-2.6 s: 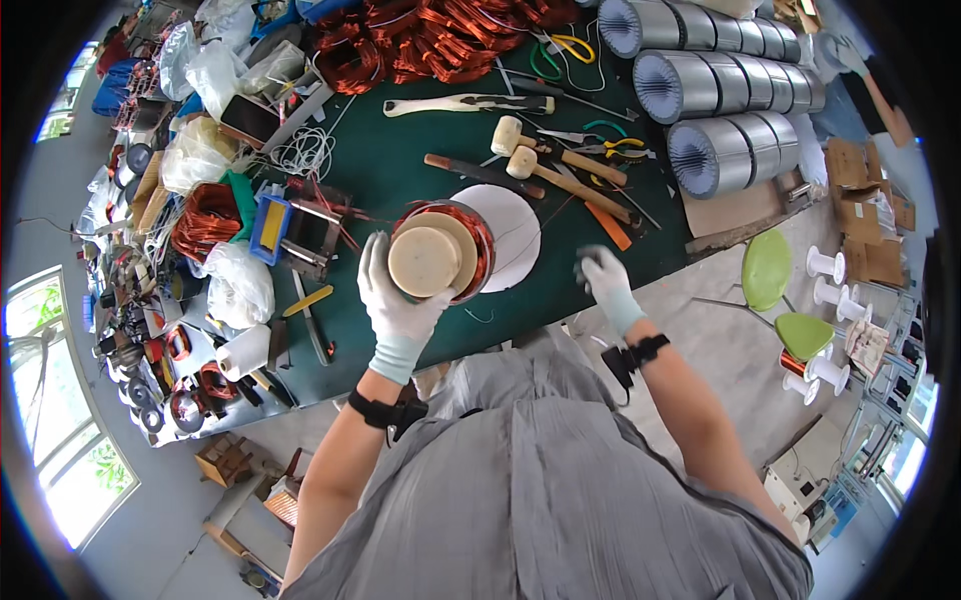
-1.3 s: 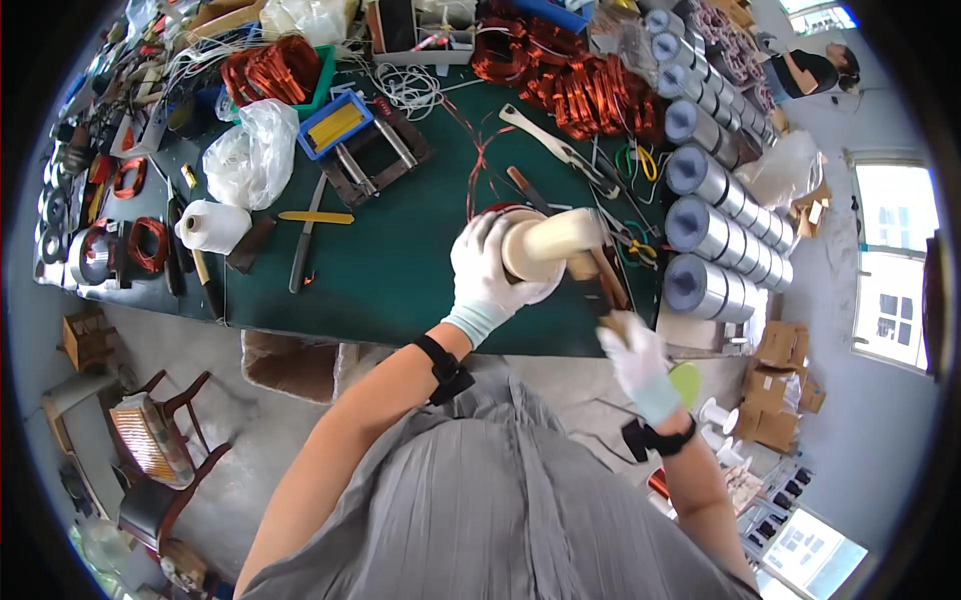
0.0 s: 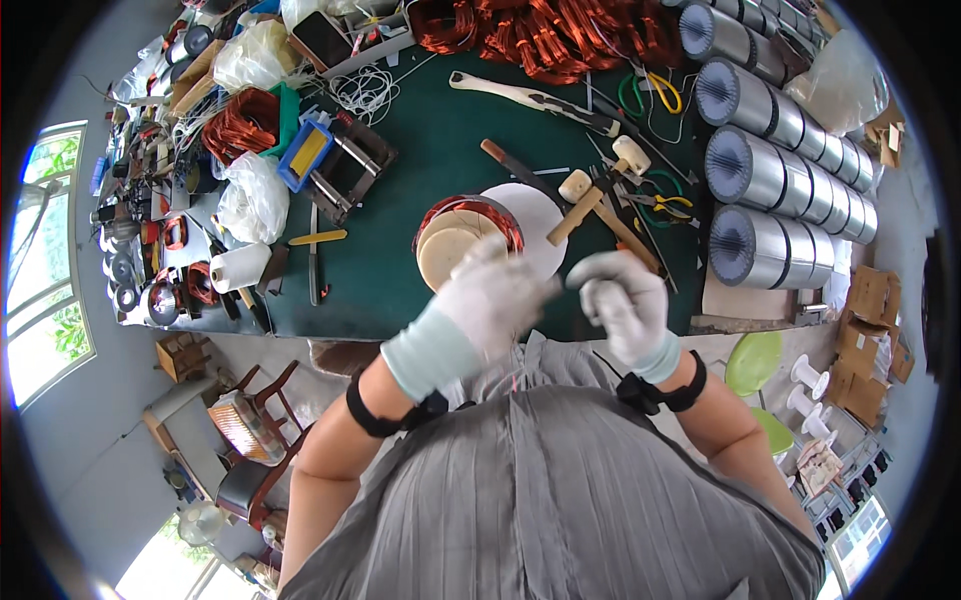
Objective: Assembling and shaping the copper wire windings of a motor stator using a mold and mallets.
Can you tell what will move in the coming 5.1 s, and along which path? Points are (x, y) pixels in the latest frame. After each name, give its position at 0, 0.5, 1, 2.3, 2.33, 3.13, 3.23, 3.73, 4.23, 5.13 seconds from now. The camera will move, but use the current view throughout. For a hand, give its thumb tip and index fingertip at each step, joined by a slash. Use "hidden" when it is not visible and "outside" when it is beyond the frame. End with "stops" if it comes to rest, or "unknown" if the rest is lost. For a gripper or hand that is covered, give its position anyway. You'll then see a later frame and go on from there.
steel motor stator with copper windings: (475, 232) (475, 232) (494, 252) (530, 242) (526, 241) (505, 228) (502, 228) (467, 229) (496, 237) (498, 219)
beige stepped plastic mold: (455, 252) (455, 252) (482, 272) (540, 256) (535, 254) (506, 240) (501, 239) (458, 239) (495, 252) (488, 249)
round white-topped turntable: (529, 225) (529, 225) (529, 225) (515, 229) stops
left hand: (526, 321)/(551, 283) (389, 223)/(406, 223) (441, 229)/(458, 231) (476, 240)/(473, 235) (476, 240)/(473, 235) (479, 246)/(472, 247) (480, 248)/(472, 247) (468, 254)/(465, 254) (448, 241)/(445, 231) (329, 252)/(334, 230)
right hand: (594, 284)/(577, 271) (567, 210)/(529, 208) (545, 227)/(534, 226) (590, 223)/(568, 227) (587, 222)/(565, 226) (573, 205)/(547, 213) (572, 201)/(547, 212) (546, 202)/(522, 218) (565, 228)/(562, 221) (555, 125)/(558, 106)

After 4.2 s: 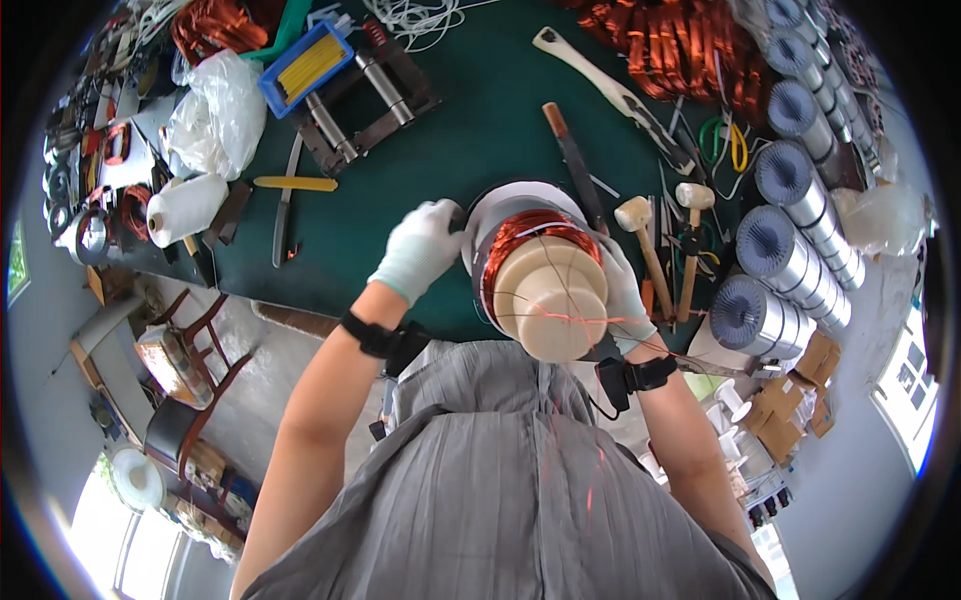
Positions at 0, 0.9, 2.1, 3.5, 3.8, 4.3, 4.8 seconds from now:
steel motor stator with copper windings: (538, 261) (573, 266) (552, 257) (539, 251) (537, 256) (529, 255) (514, 264)
beige stepped plastic mold: (553, 298) (555, 302) (562, 284) (578, 270) (584, 273) (571, 271) (562, 278)
long cream paddle with black-marked grip: (619, 96) (601, 83) (608, 217) (713, 193) (748, 219) (609, 196) (576, 219)
left hand: (458, 233)/(454, 218) (360, 302)/(362, 252) (549, 318)/(586, 300) (561, 338)/(604, 307) (586, 329)/(604, 285) (570, 353)/(595, 326) (557, 351)/(576, 344)
right hand: (591, 250)/(586, 236) (618, 135)/(624, 114) (648, 287)/(660, 238) (691, 245)/(703, 220) (687, 236)/(695, 210) (657, 265)/(662, 210) (623, 279)/(617, 233)

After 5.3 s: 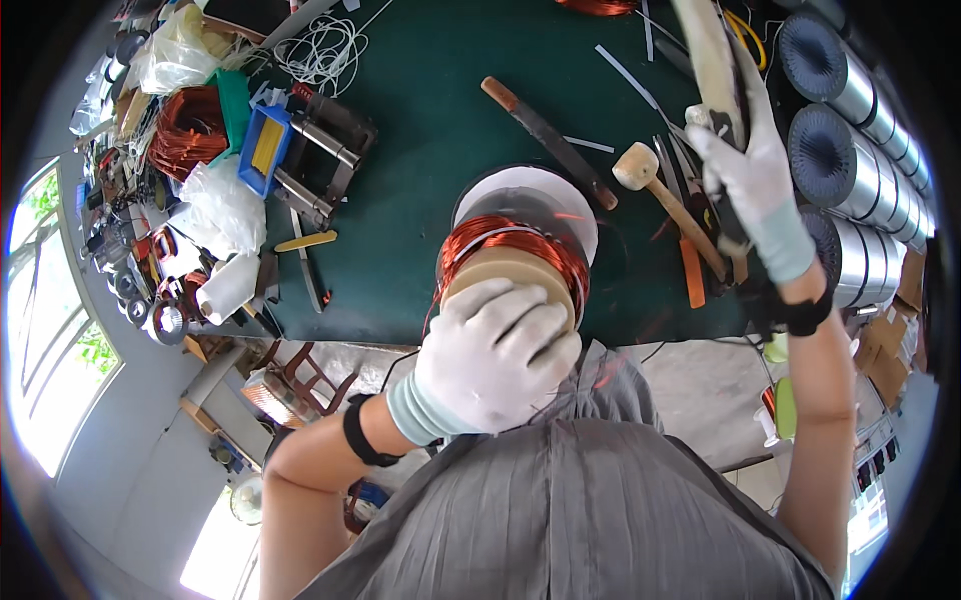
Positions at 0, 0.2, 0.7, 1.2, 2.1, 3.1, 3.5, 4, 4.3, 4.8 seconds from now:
steel motor stator with copper windings: (514, 259) (510, 260) (511, 252) (507, 250) (511, 257) (467, 223) (506, 240) (524, 253) (515, 258) (515, 258)
beige stepped plastic mold: (508, 291) (502, 288) (504, 308) (507, 289) (274, 357) (360, 309) stops
long cream paddle with black-marked grip: (718, 90) (521, 209) (636, 101) (710, 98) (672, 114) stops
round white-topped turntable: (526, 213) (520, 213) (524, 212) (530, 213) (522, 233) stops
left hand: (542, 364)/(565, 338) (517, 367)/(558, 334) (526, 372)/(558, 319) (538, 349)/(555, 299) (289, 386)/(218, 370) (499, 277)/(475, 273) (443, 263)/(458, 253) (488, 343)/(500, 323) (477, 383)/(470, 372) (497, 445)/(511, 448)
right hand: (671, 155)/(673, 77) (631, 241)/(588, 188) (664, 208)/(665, 134) (716, 183)/(741, 128) (608, 260)/(602, 227) (578, 244)/(570, 227) (605, 206)/(571, 193) (482, 304)/(509, 300) (560, 389)/(544, 389) (671, 380)/(675, 381)

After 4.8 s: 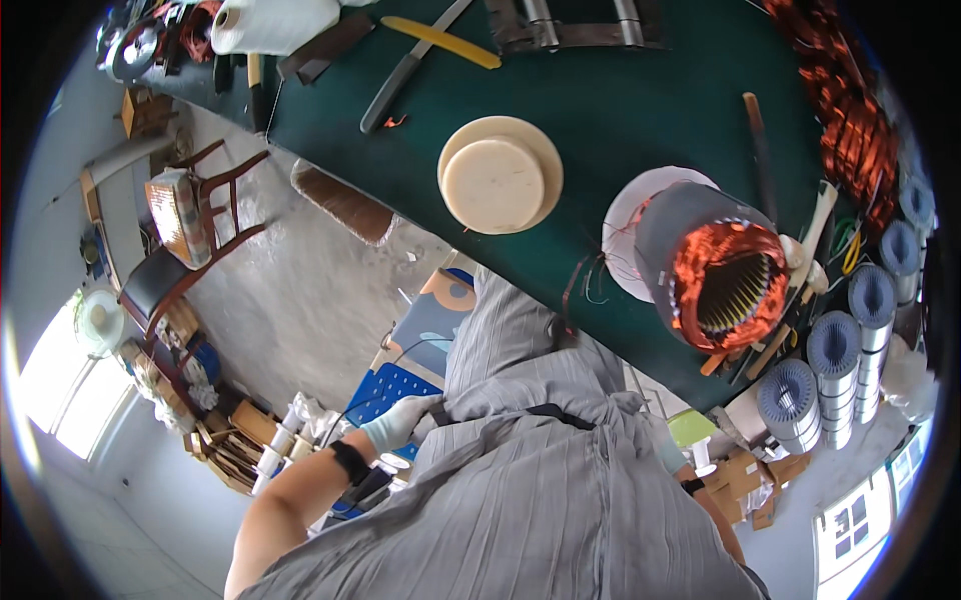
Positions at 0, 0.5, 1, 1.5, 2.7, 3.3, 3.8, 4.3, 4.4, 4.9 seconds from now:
beige stepped plastic mold: (499, 177) (499, 177) (499, 177) (499, 177) (499, 177) (499, 177) (499, 177) (556, 163) (601, 153) (761, 65)
left hand: (438, 398)/(449, 407) (474, 286)/(476, 268) (457, 242)/(459, 222) (359, 312)/(365, 293) (305, 215)/(320, 219) (172, 188)/(170, 177) (388, 245)/(394, 216) (564, 182)/(600, 117) (611, 173)/(654, 111) (706, 132)/(739, 122)
right hand: (633, 418)/(629, 419) (641, 401)/(639, 404) (591, 382)/(588, 381) (561, 354)/(561, 349) (561, 307)/(560, 300) (560, 335)/(563, 330) (610, 328)/(614, 318) (575, 322)/(577, 315) (579, 324)/(579, 318) (619, 377)/(622, 356)

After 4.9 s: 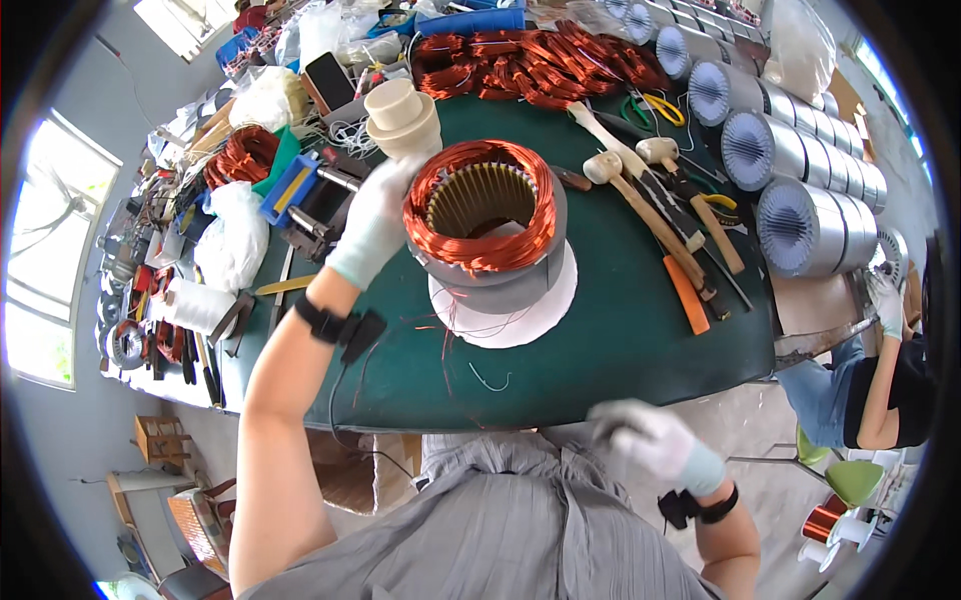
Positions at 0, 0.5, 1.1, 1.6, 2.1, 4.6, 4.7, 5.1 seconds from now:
steel motor stator with copper windings: (485, 222) (501, 220) (466, 298) (493, 299) (494, 307) (478, 290) (481, 291) (467, 292)
mallet with black-taped handle: (688, 192) (688, 192) (688, 192) (688, 192) (688, 192) (862, 238) (714, 252) (568, 341)
round white-topped turntable: (503, 292) (507, 291) (511, 349) (511, 349) (511, 349) hidden hidden hidden
left hand: (425, 190)/(428, 160) (435, 223)/(456, 227) (466, 340)/(472, 298) (497, 350)/(482, 318) (487, 346)/(475, 320) (511, 393)/(424, 238) (512, 395)/(423, 240) (501, 404)/(408, 244)
right hand: (615, 433)/(601, 414) (574, 208)/(554, 202) (521, 340)/(519, 282) (540, 352)/(550, 292) unknown

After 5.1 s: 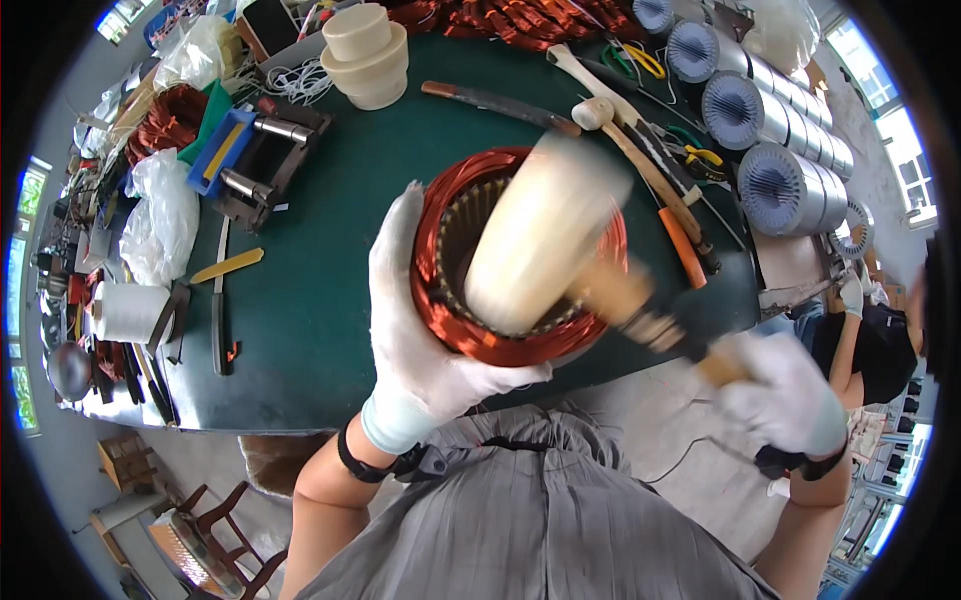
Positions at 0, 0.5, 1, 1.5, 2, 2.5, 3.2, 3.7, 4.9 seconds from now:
steel motor stator with copper windings: (518, 256) (533, 258) (537, 252) (521, 257) (526, 246) (517, 251) (516, 248) (523, 255) (526, 252)
mallet with black-taped handle: (638, 315) (829, 154) (603, 361) (800, 159) (704, 170) stops
round white-topped turntable: hidden (483, 340) (507, 317) (530, 296) stops
long thin tool with black handle: hidden hidden hidden hidden hidden (688, 75) (789, 164) (693, 198) (705, 229)
left hand: (560, 395)/(411, 191) (558, 374)/(395, 242) (576, 372)/(417, 219) (511, 368)/(397, 204) (555, 343)/(529, 312) (543, 352)/(528, 325) (530, 341)/(530, 315) (517, 335)/(533, 314) (532, 333)/(541, 309)
right hand: (716, 398)/(727, 385) (834, 289)/(782, 312) (643, 475)/(647, 440) (789, 243)/(789, 231) (724, 219)/(735, 195) (671, 92)/(672, 94) (727, 216)/(709, 208) (664, 243)/(660, 225) (731, 229)/(741, 223)

